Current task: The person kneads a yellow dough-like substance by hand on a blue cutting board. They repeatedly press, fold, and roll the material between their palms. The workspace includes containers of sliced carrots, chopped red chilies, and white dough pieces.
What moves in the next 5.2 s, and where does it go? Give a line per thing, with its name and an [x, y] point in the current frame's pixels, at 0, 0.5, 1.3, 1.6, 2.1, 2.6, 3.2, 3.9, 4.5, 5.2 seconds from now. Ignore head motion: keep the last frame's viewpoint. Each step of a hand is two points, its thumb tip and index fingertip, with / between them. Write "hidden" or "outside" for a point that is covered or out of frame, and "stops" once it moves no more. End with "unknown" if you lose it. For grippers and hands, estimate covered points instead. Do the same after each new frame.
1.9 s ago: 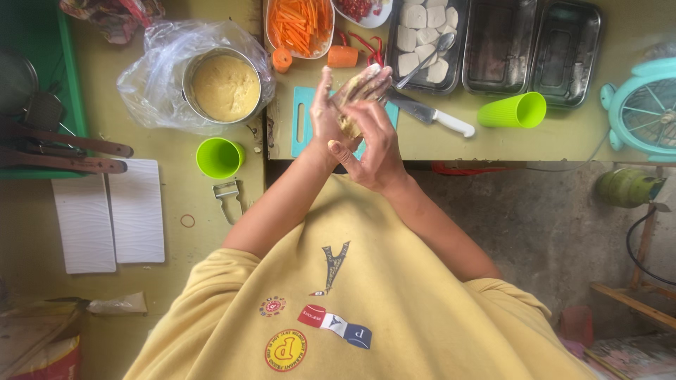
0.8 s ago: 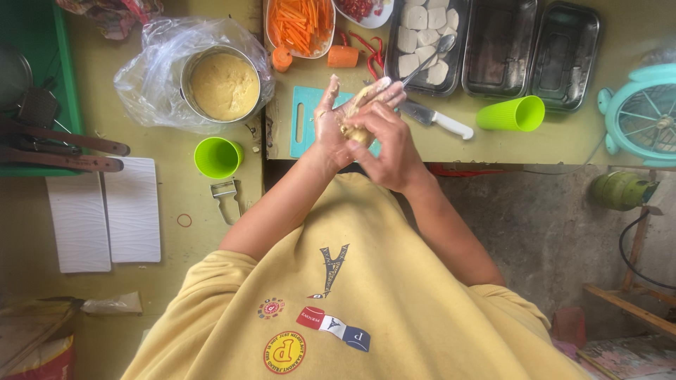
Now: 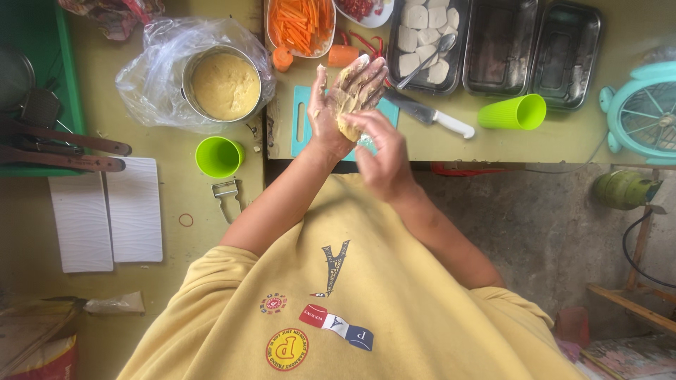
lump of sticky yellow dough: [350, 128] [356, 126] hidden hidden [354, 116] [361, 113] [363, 120] [363, 113] [358, 123] [342, 106]
left hand: [318, 65]/[367, 53] [331, 68]/[375, 62] [370, 103]/[386, 63] [392, 127]/[416, 88] [335, 57]/[395, 61] [331, 57]/[386, 51] [344, 71]/[385, 50] [336, 58]/[391, 48] [342, 51]/[410, 62] [325, 48]/[390, 46]
right hand: [363, 146]/[346, 116] [366, 146]/[350, 112] [355, 150]/[350, 119] [371, 145]/[362, 121] [406, 144]/[379, 120] [385, 134]/[377, 105] [378, 142]/[364, 107] [375, 148]/[366, 106] [380, 147]/[365, 133] [353, 164]/[347, 114]

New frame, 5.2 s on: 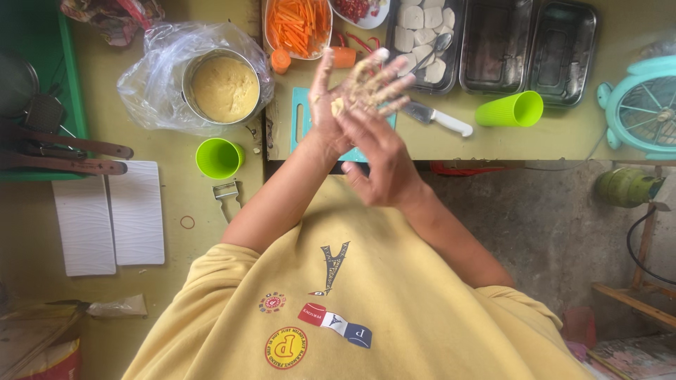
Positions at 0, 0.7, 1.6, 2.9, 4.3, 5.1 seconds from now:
lump of sticky yellow dough: [340, 109] [352, 117] [353, 108] [349, 119] stops
left hand: [323, 52]/[386, 50] [319, 60]/[364, 52] [324, 60]/[373, 54] [321, 62]/[366, 55] [317, 63]/[366, 50] [305, 55]/[355, 42]
right hand: [352, 165]/[345, 117] [389, 128]/[389, 90] [370, 128]/[366, 97] [359, 139]/[365, 120] [346, 164]/[359, 117] [345, 199]/[355, 140]

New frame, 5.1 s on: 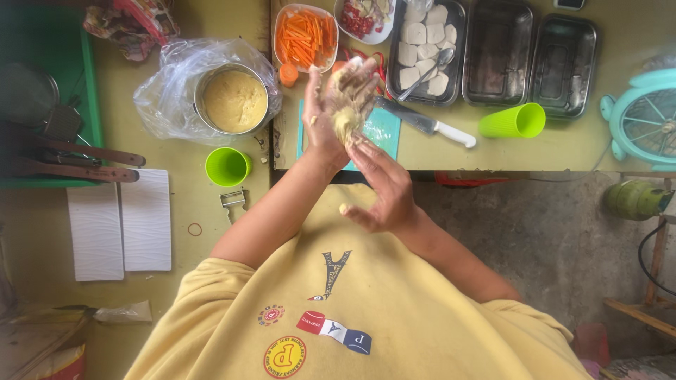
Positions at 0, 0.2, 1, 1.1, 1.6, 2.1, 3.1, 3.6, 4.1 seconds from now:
lump of sticky yellow dough: [346, 123] [342, 123] [349, 125] [346, 132] [352, 131] [355, 137] [356, 132] [352, 134] [353, 141]
left hand: [307, 65]/[355, 53] [307, 66]/[354, 52] [314, 72]/[359, 54] [315, 70]/[357, 55] [321, 72]/[363, 58] [323, 74]/[362, 58] [329, 82]/[368, 75] [332, 80]/[380, 89] [320, 77]/[371, 82]
right hand: [345, 205]/[355, 147] [342, 188]/[355, 141] [344, 163]/[356, 118] [348, 181]/[349, 141] [331, 177]/[352, 128] [336, 172]/[352, 126] [351, 167]/[370, 117] [355, 169]/[369, 124] [350, 166]/[356, 135]

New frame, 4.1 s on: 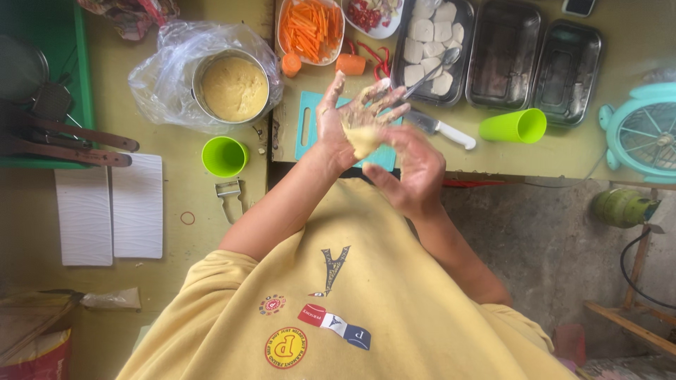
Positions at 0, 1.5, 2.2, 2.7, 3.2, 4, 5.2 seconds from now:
lump of sticky yellow dough: [364, 139] [351, 126] [359, 132] [357, 135] stops
left hand: [335, 72]/[386, 80] [334, 69]/[389, 63] [335, 71]/[384, 66] [332, 70]/[379, 66] [328, 71]/[377, 63] [333, 75]/[385, 65] [329, 74]/[376, 65]
right hand: [363, 164]/[371, 133] [347, 182]/[357, 133] [373, 174]/[402, 118] [348, 175]/[380, 110] [353, 180]/[388, 108] [350, 179]/[394, 105] [373, 182]/[414, 107]

